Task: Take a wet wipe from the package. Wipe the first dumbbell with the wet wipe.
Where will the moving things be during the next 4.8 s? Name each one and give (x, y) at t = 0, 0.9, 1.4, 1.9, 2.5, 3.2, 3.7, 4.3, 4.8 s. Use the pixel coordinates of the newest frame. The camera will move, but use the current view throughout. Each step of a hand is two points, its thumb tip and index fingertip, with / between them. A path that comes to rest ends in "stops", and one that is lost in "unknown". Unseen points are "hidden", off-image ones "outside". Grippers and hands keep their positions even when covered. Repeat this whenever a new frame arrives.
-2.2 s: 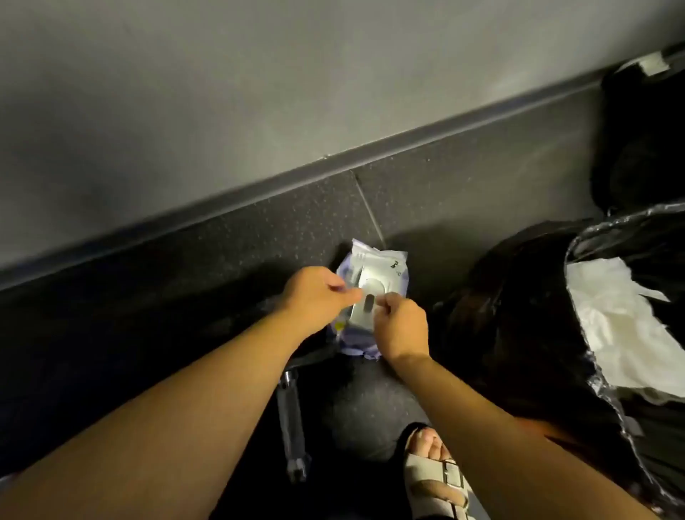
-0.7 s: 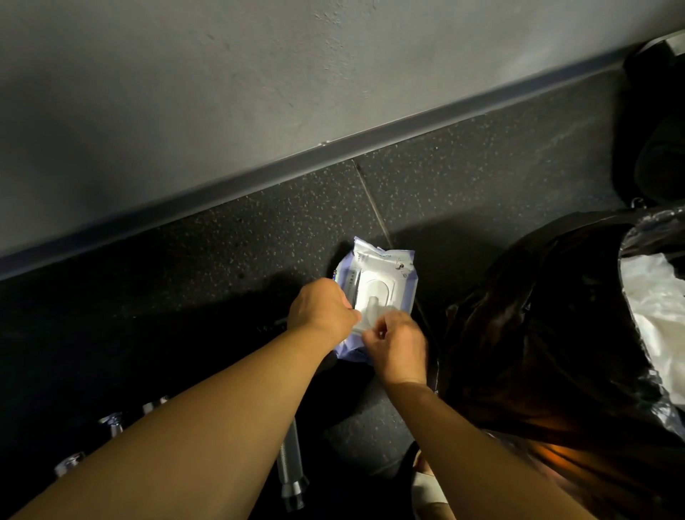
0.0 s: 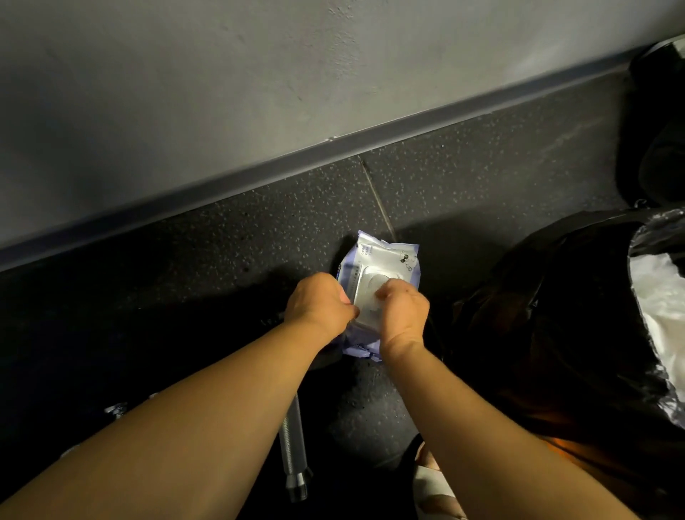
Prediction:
white wet wipe: (375, 297) (267, 345) hidden hidden hidden outside outside outside hidden
left hand: (357, 308)/(349, 314) outside/(198, 445) unknown
right hand: (378, 292)/(374, 289) (334, 209)/(306, 184) unknown

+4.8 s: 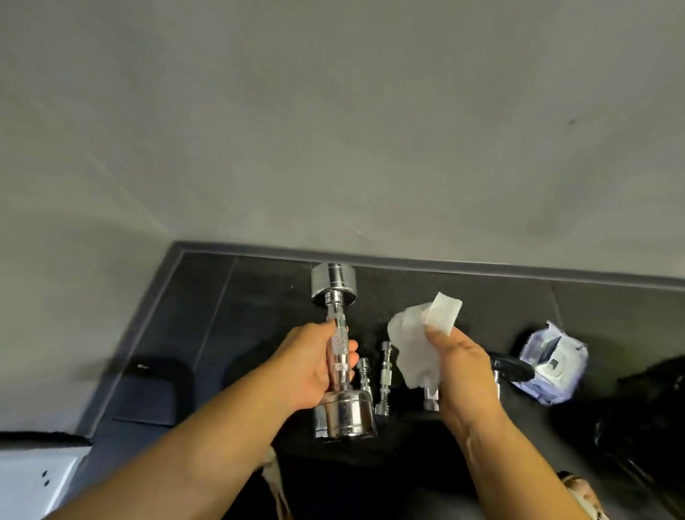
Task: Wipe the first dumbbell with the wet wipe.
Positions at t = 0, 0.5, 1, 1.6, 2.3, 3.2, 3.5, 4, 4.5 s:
white wet wipe: (420, 338) (320, 298) (340, 288) (354, 281) (390, 264) (391, 272) (389, 280) (406, 276) (386, 285)
large chrome dumbbell: (339, 350) (341, 355) (351, 335) (368, 311) (402, 297) (404, 300) (405, 301) (404, 300) (397, 304)
left hand: (337, 324)/(355, 333) (350, 315)/(368, 325) (348, 308)/(352, 291) (350, 339)/(330, 264) (412, 364)/(407, 351) (416, 363)/(409, 358) (412, 363)/(396, 350) (400, 355)/(421, 361) (402, 362)/(387, 362)
right hand: (427, 328)/(412, 318) (333, 314)/(324, 323) (331, 280)/(324, 291) (353, 256)/(346, 270) (390, 234)/(381, 253) (383, 242)/(385, 260) (395, 243)/(392, 264) (386, 231)/(396, 257) (378, 257)/(379, 272)

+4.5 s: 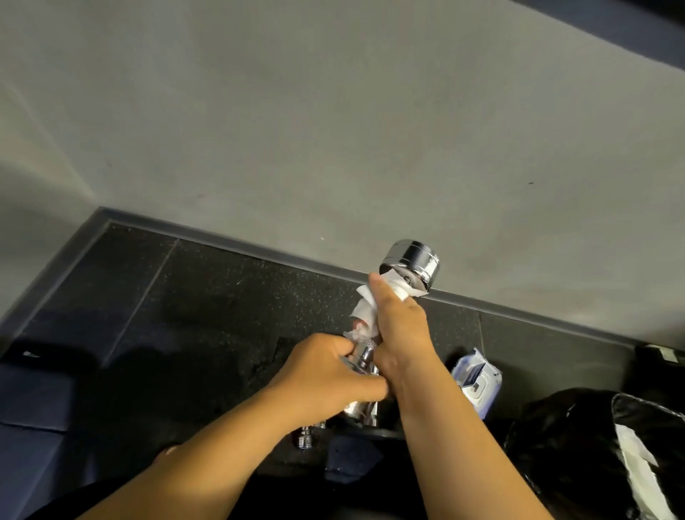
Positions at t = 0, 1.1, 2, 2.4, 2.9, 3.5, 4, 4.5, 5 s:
white wet wipe: (370, 305) (396, 301) (393, 307) (346, 302) (339, 354) (305, 355) (300, 373) (299, 364) (307, 353)
large chrome dumbbell: (380, 325) (387, 321) (380, 321) (358, 317) (343, 350) (302, 343) (293, 333) (287, 331) (299, 320)
left hand: (387, 386)/(366, 384) (386, 371)/(413, 388) (385, 379)/(406, 388) (378, 367)/(366, 368) (308, 242)/(336, 277) (302, 263)/(286, 258) (283, 233)/(299, 230) (283, 241)/(276, 244) (277, 216)/(307, 239)
right hand: (366, 274)/(365, 290) (384, 245)/(393, 279) (365, 254)/(372, 285) (330, 287)/(329, 301) (305, 330)/(311, 338) (298, 371)/(303, 353) (286, 397)/(274, 393) (280, 384)/(284, 367) (285, 371)/(286, 367)

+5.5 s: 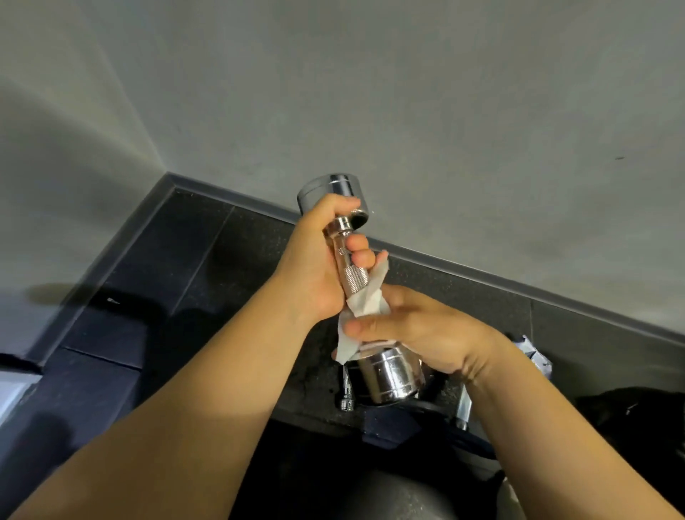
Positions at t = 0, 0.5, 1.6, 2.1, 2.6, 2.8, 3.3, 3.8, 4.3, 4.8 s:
white wet wipe: (363, 308) (377, 300) (384, 315) (370, 292) (420, 261) (418, 254) (401, 268) (379, 274) (373, 285) (391, 314)
large chrome dumbbell: (358, 284) (367, 278) (322, 256) (323, 258) (331, 253) (332, 252) (325, 251) (324, 259) (335, 269) (344, 263)
left hand: (365, 204)/(362, 226) (378, 221)/(370, 231) (318, 198)/(301, 215) (317, 201)/(299, 223) (318, 198)/(300, 228) (315, 206)/(300, 230) (311, 210)/(302, 232) (320, 213)/(303, 233) (343, 219)/(314, 236) (353, 211)/(335, 221)
right hand: (343, 334)/(340, 326) (376, 299)/(382, 290) (353, 315)/(379, 277) (369, 287)/(377, 257) (422, 258)/(380, 260) (418, 256)/(392, 240) (423, 263)/(410, 257) (369, 279)/(400, 249) (379, 284)/(370, 298) (393, 316)/(360, 305)

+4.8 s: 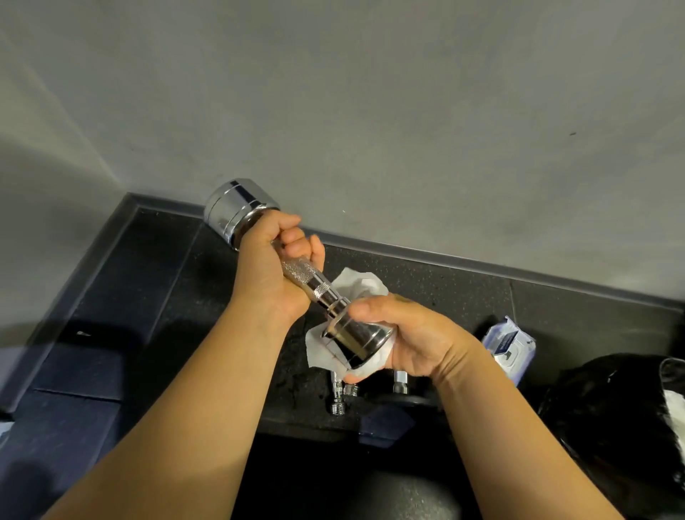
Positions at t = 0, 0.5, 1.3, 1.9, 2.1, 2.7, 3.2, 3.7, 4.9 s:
white wet wipe: (348, 322) (341, 306) (352, 296) (360, 298) (372, 301) (404, 290) (337, 270) (348, 248) (343, 255)
large chrome dumbbell: (300, 273) (307, 278) (316, 266) (310, 277) (303, 275) (289, 275) (282, 273) (289, 275) (289, 280)
left hand: (303, 218)/(284, 231) (300, 220)/(304, 244) (326, 208)/(323, 225) (302, 223)/(309, 244) (297, 227)/(302, 246) (287, 250)/(292, 246) (287, 255)/(297, 252) (284, 257)/(308, 257) (298, 261)/(310, 260)
right hand: (346, 325)/(319, 315) (319, 336)/(340, 292) (320, 333)/(335, 297) (324, 336)/(320, 293) (339, 297)/(326, 286) (451, 258)/(395, 260) (340, 281)/(342, 270) (360, 254)/(355, 245) (346, 267)/(344, 258)

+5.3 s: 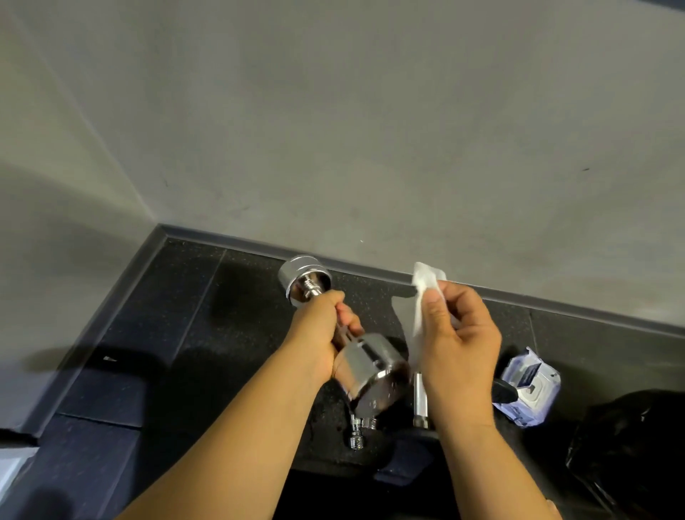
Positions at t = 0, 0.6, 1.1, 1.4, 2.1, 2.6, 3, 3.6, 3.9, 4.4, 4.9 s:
white wet wipe: (418, 301) (422, 267) (394, 285) (381, 312) (427, 265) (390, 272) (372, 301) (402, 292) (408, 254) (379, 278) (364, 309)
large chrome dumbbell: (337, 328) (364, 358) (341, 357) (345, 358) (383, 354) (365, 362) (338, 351) (361, 345) (372, 336) (352, 345) (331, 358)
left hand: (350, 298)/(344, 303) (392, 312)/(396, 321) (388, 347)/(373, 350) (390, 352)/(386, 342) (416, 329)/(406, 348) (394, 308)/(395, 339) (387, 338)/(375, 343) (410, 347)/(396, 347) (411, 318)/(400, 337) (367, 302)/(374, 320) (383, 341)/(370, 345)
right hand: (431, 289)/(421, 294) (422, 278)/(417, 270) (401, 301)/(397, 287) (388, 304)/(385, 315) (436, 265)/(406, 258) (396, 294)/(406, 255) (379, 307)/(372, 294) (406, 286)/(399, 291) (426, 250)/(393, 251) (374, 289)/(395, 246) (373, 314)/(366, 317)

